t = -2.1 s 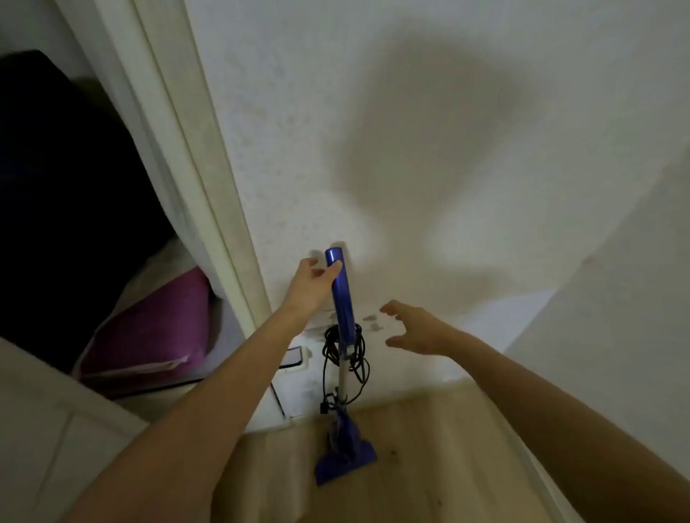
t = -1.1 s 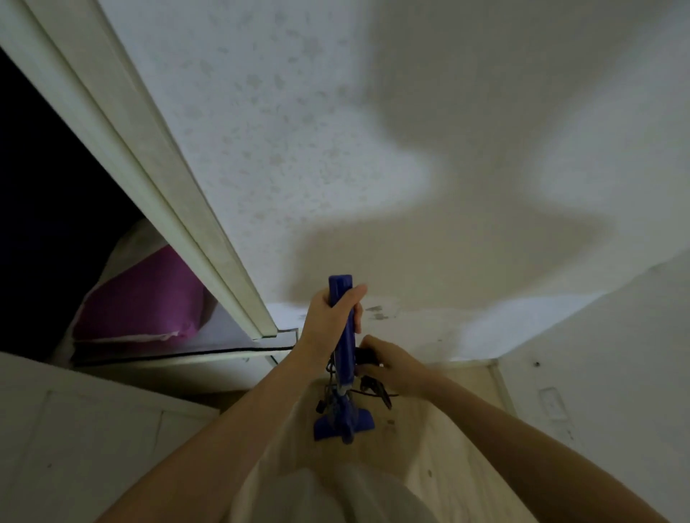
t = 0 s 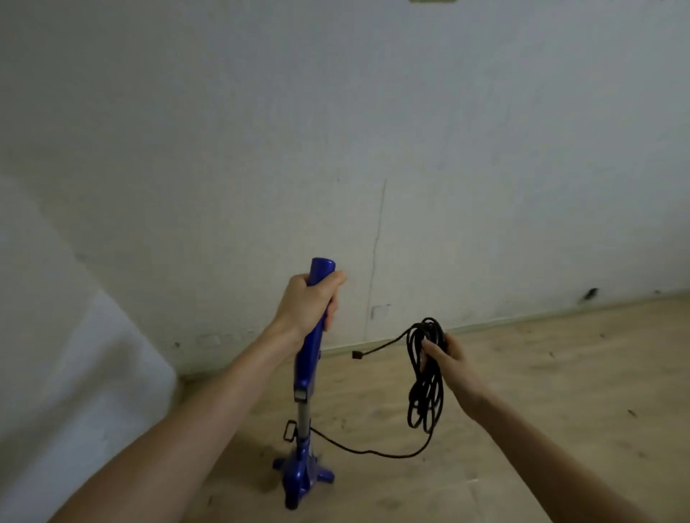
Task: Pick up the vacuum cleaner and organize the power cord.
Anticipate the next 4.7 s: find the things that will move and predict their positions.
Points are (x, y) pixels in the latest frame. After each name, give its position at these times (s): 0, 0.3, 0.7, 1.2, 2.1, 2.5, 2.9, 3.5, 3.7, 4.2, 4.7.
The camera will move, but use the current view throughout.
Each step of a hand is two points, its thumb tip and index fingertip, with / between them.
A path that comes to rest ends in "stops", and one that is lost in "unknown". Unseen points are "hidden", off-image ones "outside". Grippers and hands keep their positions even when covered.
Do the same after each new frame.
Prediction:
blue stick vacuum cleaner: (303, 397) (404, 354) (500, 303) (587, 270) (605, 259) (598, 253) (580, 253) stops
black power cord with plug: (425, 377) (563, 347) (619, 304) outside outside outside outside outside outside outside outside
left hand: (345, 276)/(336, 300) (482, 232)/(479, 249) (579, 190)/(574, 201) (688, 163)/(679, 170) (686, 160)/(684, 165) (675, 159)/(672, 161) outside outside outside outside outside
right hand: (424, 343)/(424, 352) (560, 313)/(560, 318) (621, 281)/(619, 281) outside outside outside outside outside outside outside outside

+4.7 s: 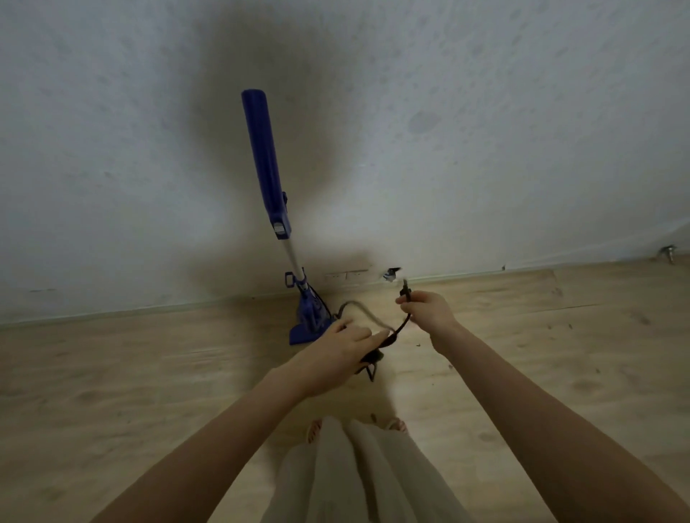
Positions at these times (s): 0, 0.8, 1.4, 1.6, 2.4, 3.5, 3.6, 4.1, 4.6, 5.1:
black power cord with plug: (374, 352) (388, 424) (353, 453) (355, 466) (399, 402) (374, 370) (375, 369) (376, 369) (370, 366) (341, 428)
left hand: (367, 349)/(392, 320) (368, 447)/(362, 433) (335, 504)/outside outside (418, 314)/(425, 312) (360, 307)/(365, 309) (359, 306)/(365, 307) (361, 304)/(367, 307) (357, 306)/(362, 308) (349, 320)/(352, 325)
right hand: (407, 310)/(398, 305) (497, 334)/(486, 341) (478, 388)/(466, 394) (471, 388)/(456, 390) (445, 345)/(437, 346) (358, 288)/(358, 295) (358, 286)/(356, 294) (358, 282)/(355, 288) (356, 277)/(355, 286) (376, 276)/(376, 282)

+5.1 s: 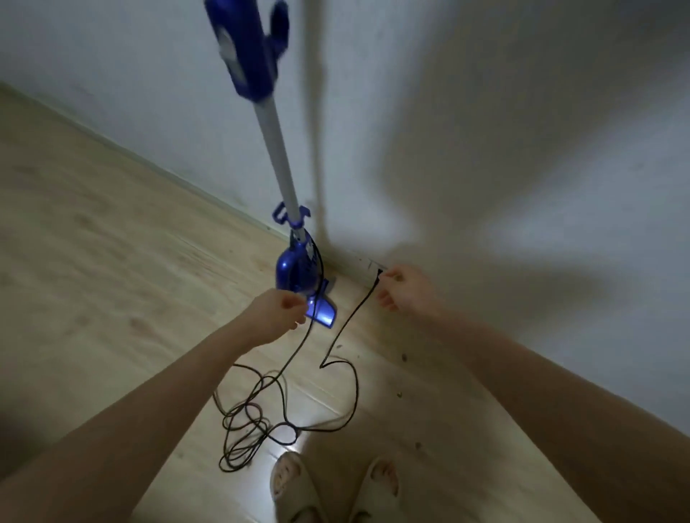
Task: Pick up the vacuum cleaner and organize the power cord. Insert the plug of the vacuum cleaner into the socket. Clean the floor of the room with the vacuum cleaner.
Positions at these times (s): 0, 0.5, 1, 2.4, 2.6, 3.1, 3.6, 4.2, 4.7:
blue stick vacuum cleaner: (284, 178) (284, 178) (307, 154) (312, 355) (245, 388) (205, 430) (168, 503) (158, 486) (209, 436)
left hand: (306, 307)/(307, 316) (152, 194)/(168, 197) (103, 148)/(119, 161) (223, 409)/(260, 383) (151, 486)/(179, 481) outside outside outside outside
right hand: (383, 277)/(378, 284) outside (245, 33)/(258, 16) (152, 502)/outside outside outside outside outside outside

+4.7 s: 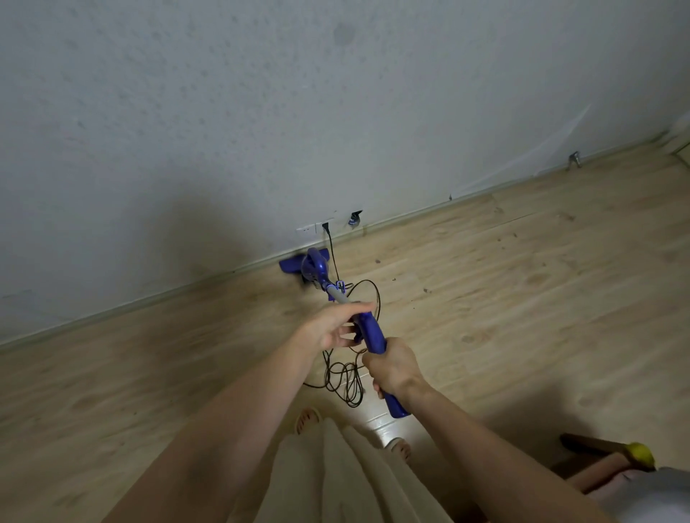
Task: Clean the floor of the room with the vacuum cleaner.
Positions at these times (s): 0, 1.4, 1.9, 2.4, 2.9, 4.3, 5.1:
blue stick vacuum cleaner: (345, 302) (379, 294) (375, 285) (372, 298) (367, 315) (261, 296) (341, 360)
left hand: (380, 310)/(370, 311) (407, 305)/(400, 305) (399, 292)/(390, 292) (401, 297)/(390, 303) (404, 322)/(396, 335) (279, 294)/(281, 304) (368, 358)/(362, 357)
right hand: (368, 359)/(369, 357) (400, 350)/(401, 346) (394, 341)/(389, 335) (404, 353)/(398, 345) (402, 350)/(411, 384) (261, 320)/(261, 358) (358, 385)/(359, 425)

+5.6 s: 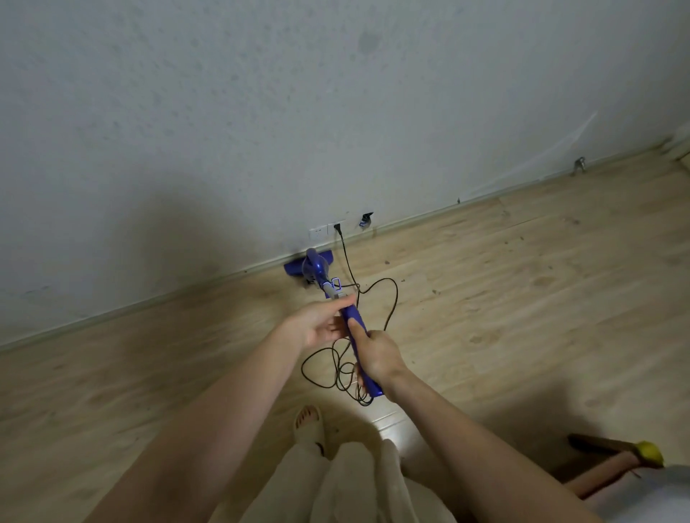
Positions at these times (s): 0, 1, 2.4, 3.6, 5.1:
blue stick vacuum cleaner: (339, 298) (406, 282) (237, 383) (267, 333) (195, 357)
left hand: (362, 299)/(356, 308) (429, 282)/(426, 291) (267, 370)/(264, 386) (292, 324)/(295, 335) (222, 342)/(231, 351)
right hand: (352, 318)/(354, 350) (427, 300)/(432, 332) (247, 418)/(261, 450) (279, 357)/(290, 387) (200, 385)/(215, 414)

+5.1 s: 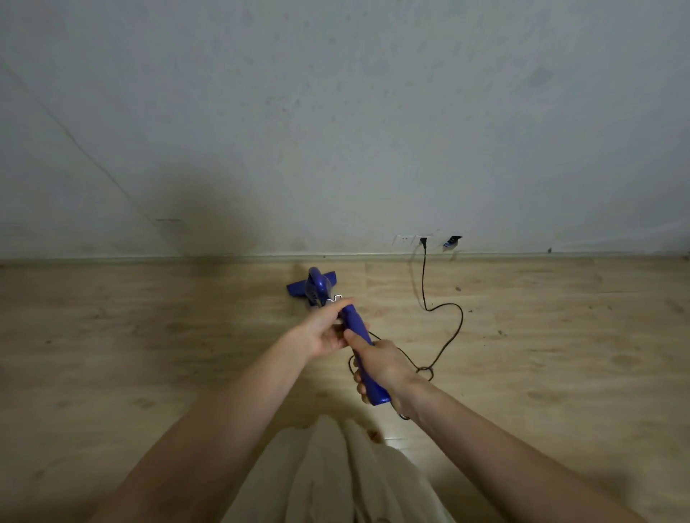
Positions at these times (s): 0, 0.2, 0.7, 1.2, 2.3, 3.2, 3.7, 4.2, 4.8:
blue stick vacuum cleaner: (340, 307) (314, 292) (257, 275) (275, 343) (274, 360) (259, 318) (255, 319) (216, 378) (167, 283)
left hand: (361, 303)/(358, 315) (333, 291)/(332, 307) (279, 281)/(277, 299) (299, 352)/(297, 365) (301, 366)/(293, 381) (278, 319)/(277, 335) (280, 322)/(279, 336) (241, 364)/(246, 374) (193, 285)/(192, 300)
right hand: (347, 331)/(355, 360) (313, 318)/(317, 345) (244, 304)/(243, 329) (283, 388)/(273, 420) (281, 395)/(276, 441) (256, 341)/(252, 379) (249, 350)/(259, 383) (202, 405)/(216, 436) (147, 302)/(146, 335)

